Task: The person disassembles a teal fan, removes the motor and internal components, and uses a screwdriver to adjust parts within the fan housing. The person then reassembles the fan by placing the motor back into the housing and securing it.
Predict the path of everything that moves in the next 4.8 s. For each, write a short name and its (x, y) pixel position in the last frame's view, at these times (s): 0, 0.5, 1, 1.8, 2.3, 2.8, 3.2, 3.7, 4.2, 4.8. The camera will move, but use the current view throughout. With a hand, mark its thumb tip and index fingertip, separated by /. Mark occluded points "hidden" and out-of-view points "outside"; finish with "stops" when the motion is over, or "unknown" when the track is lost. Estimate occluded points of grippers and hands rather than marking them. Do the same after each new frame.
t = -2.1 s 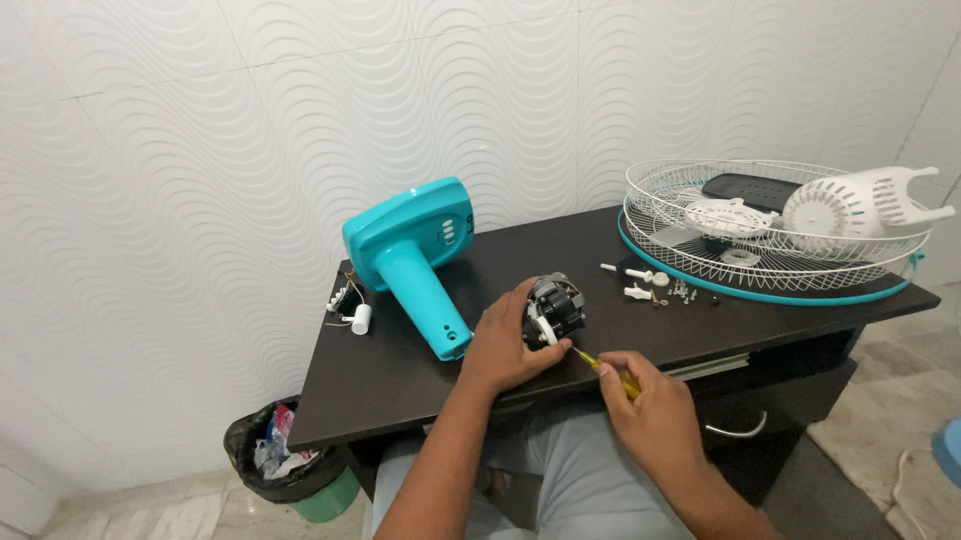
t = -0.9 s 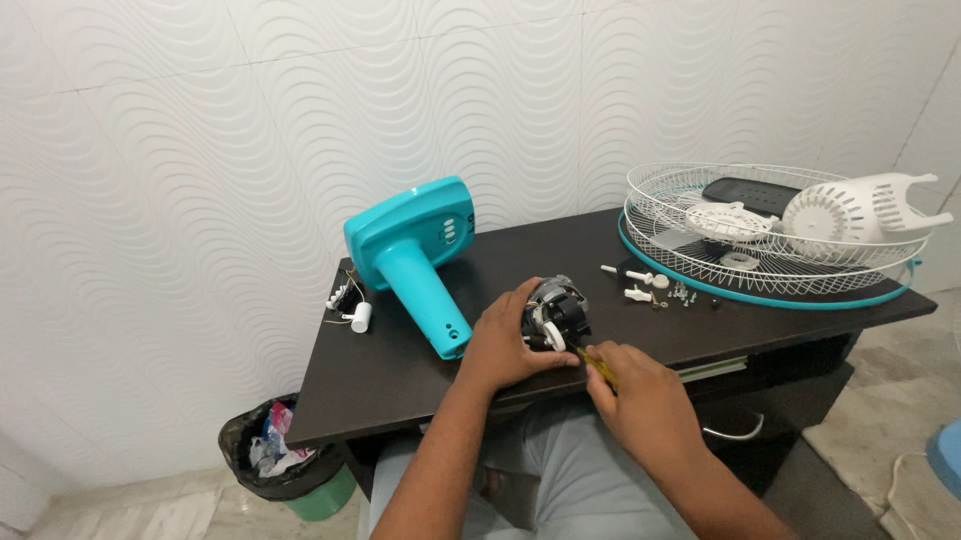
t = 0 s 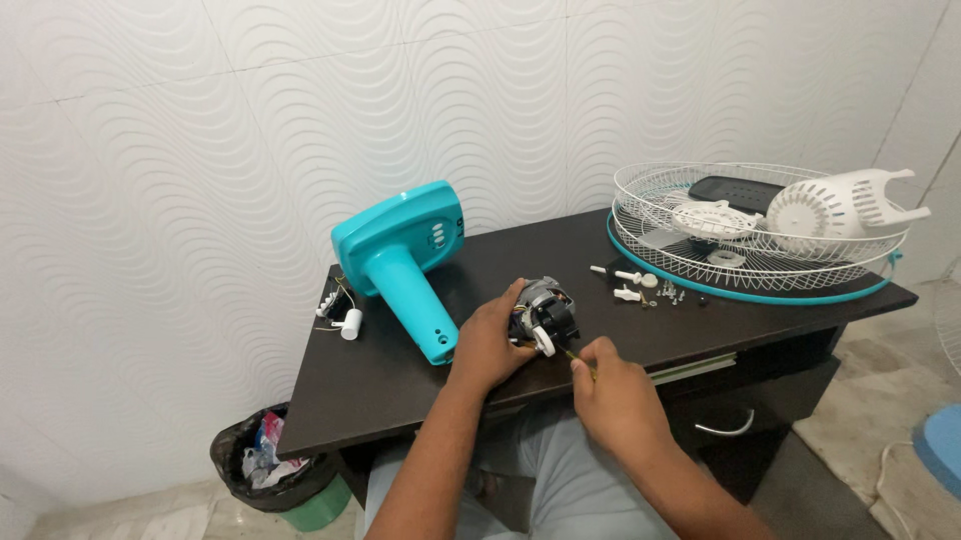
yellow-handled screwdriver: (583, 364) (572, 357) (584, 355) (604, 353) (626, 367) (627, 293) (604, 284) (603, 299) stops
teal fan base: (396, 262) (396, 262) (396, 262) (396, 262) (396, 262) (396, 262) (396, 262) (395, 259) (382, 267) (364, 275)
left hand: (540, 349)/(519, 279) (538, 351)/(516, 279) (535, 348)/(512, 279) (534, 353)/(515, 282) (534, 354)/(523, 282) (531, 354)/(522, 273) (501, 335)/(500, 281) (428, 302)/(373, 317) (426, 299)/(415, 309) (418, 292)/(417, 305)
right hand: (578, 363)/(587, 362) (573, 364)/(584, 362) (572, 365)/(581, 355) (604, 361)/(610, 348) (619, 379)/(609, 353) (607, 312)/(600, 306) (596, 313)/(589, 299) (587, 308)/(593, 305) (550, 377)/(533, 283) (539, 363)/(542, 288)

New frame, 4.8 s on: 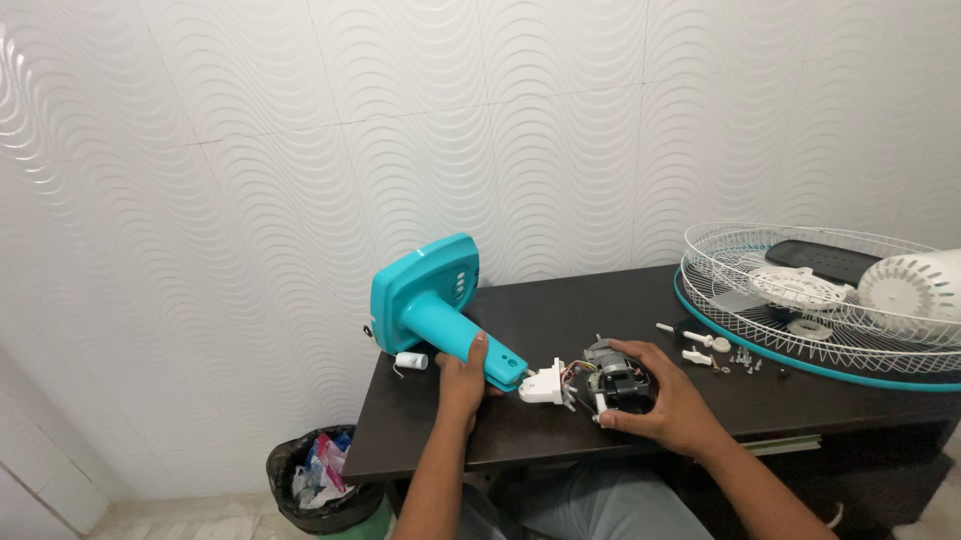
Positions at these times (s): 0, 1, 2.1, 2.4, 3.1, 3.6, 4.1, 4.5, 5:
teal fan base: (434, 310) (436, 319) (434, 327) (435, 322) (419, 333) (413, 344) stops
left hand: (482, 332)/(477, 344) (506, 346)/(507, 354) (517, 351)/(527, 362) (535, 379)/(513, 361) (534, 401)/(532, 352) (546, 404)/(530, 366) (539, 407)/(530, 368) (540, 407)/(531, 368) (542, 407)/(537, 350)
right hand: (602, 423)/(610, 345) (609, 409)/(635, 337) (600, 425)/(620, 334) (600, 428)/(616, 335) (605, 430)/(617, 338) (611, 433)/(616, 341) (602, 431)/(616, 341) (612, 409)/(634, 334) (732, 368)/(733, 357)

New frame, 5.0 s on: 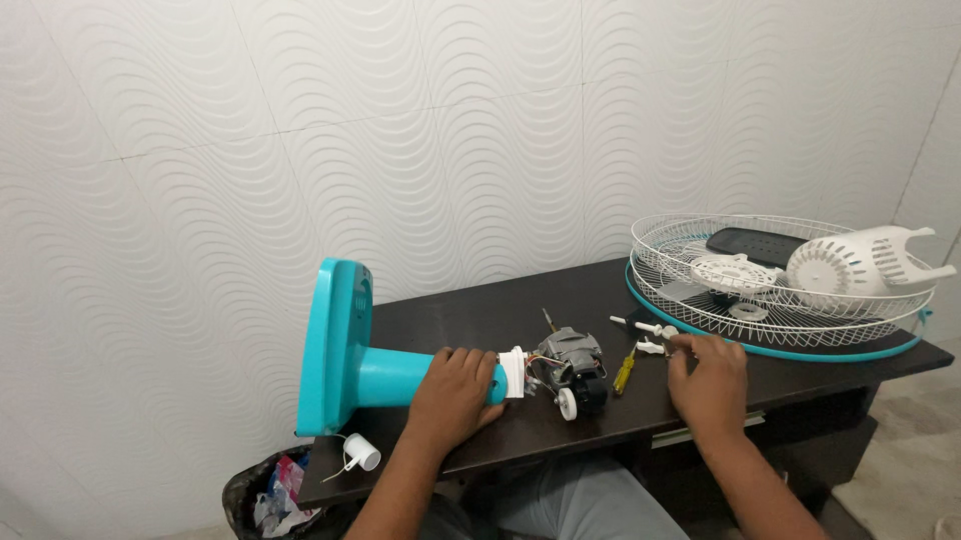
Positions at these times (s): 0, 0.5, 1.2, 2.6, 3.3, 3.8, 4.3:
teal fan base: (357, 366) (357, 366) (356, 366) (355, 364) (361, 348) (366, 344) (371, 338)
right hand: (675, 353)/(676, 342) (664, 362)/(676, 349) (665, 363)/(668, 355) (665, 360)/(664, 348) (661, 356)/(662, 351) (665, 359)/(663, 350) (659, 380)/(663, 358)

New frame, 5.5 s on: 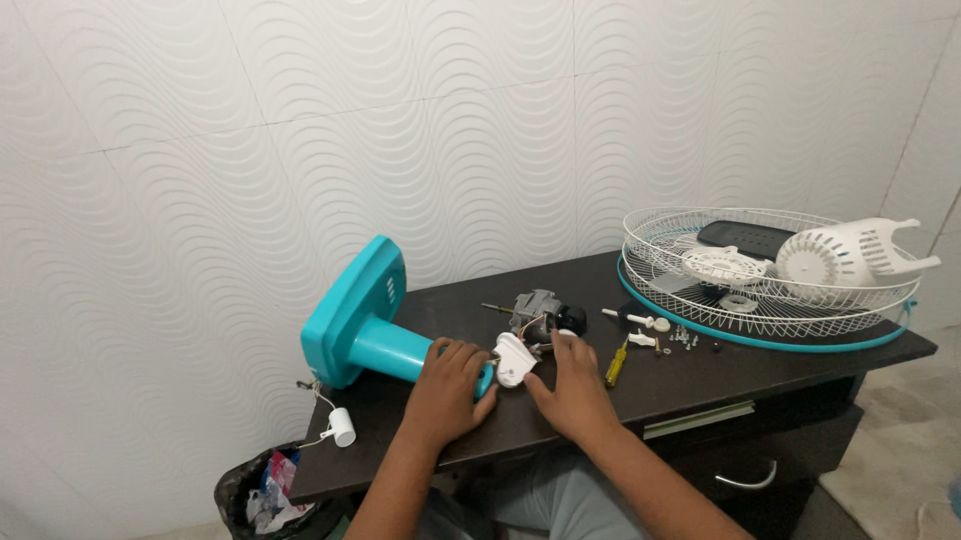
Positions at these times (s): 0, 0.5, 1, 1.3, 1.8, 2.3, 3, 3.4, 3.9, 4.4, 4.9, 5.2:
grey and black fan motor: (547, 316) (537, 305) (539, 298) stops
teal fan base: (372, 333) (379, 325) (388, 331) (400, 327) (439, 330) (498, 314) (516, 308) (511, 309) (515, 330) stops
push-button switch assembly with wired capacitor: (311, 399) (311, 399) (311, 399) (311, 399) (311, 399) (311, 399) (311, 399) (449, 376) (463, 399) (481, 405) (472, 395) (481, 364)
left hand: (493, 388)/(486, 357) (453, 350)/(432, 325) (355, 363)/(320, 346) (367, 361)/(333, 342) (420, 364)/(389, 344) (495, 371)/(476, 338) (424, 373)/(423, 353) (450, 405)/(434, 369) (460, 419)/(450, 389) (453, 416)/(468, 378) (476, 405)/(476, 381) (488, 372)/(492, 355)
right hand: (529, 379)/(557, 332) (523, 371)/(547, 320) (512, 383)/(539, 326) (518, 377)/(539, 320) (537, 366)/(547, 325) (536, 353)/(546, 323) (543, 359)/(565, 331) (544, 358)/(560, 338) (581, 366)/(581, 333) (587, 351)/(615, 312) (518, 410)/(510, 374) (512, 401)/(515, 356)

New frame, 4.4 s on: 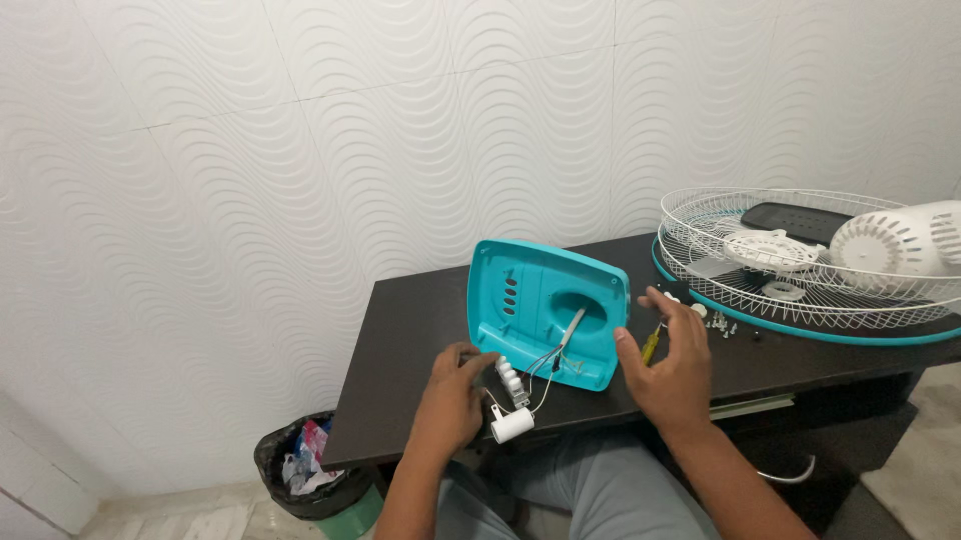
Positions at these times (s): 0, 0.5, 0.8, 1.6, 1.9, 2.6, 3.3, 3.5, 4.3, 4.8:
teal fan base: (548, 314) (548, 314) (548, 314) (577, 320) (557, 331) (557, 340) (557, 327) stops
push-button switch assembly with wired capacitor: (510, 382) (504, 372) (514, 341) (544, 344) (529, 349) (515, 363) (584, 367) (587, 367) (564, 362) (565, 366)
left hand: (479, 393)/(495, 356) (503, 383)/(503, 360) (515, 351)/(520, 334) (514, 295)/(506, 286) (481, 311)/(482, 303) (489, 345)/(485, 332) (550, 357)/(569, 366) (556, 360)/(566, 359) (558, 369)/(543, 349) (553, 370)/(547, 354)
right hand: (620, 333)/(652, 294) (545, 390)/(539, 354) (540, 380)/(545, 336) (563, 348)/(570, 344) (548, 355)/(553, 347) (542, 367)/(540, 354) (588, 373)/(595, 363) (587, 371)/(587, 358) (588, 364)/(581, 346) (581, 372)/(578, 350)

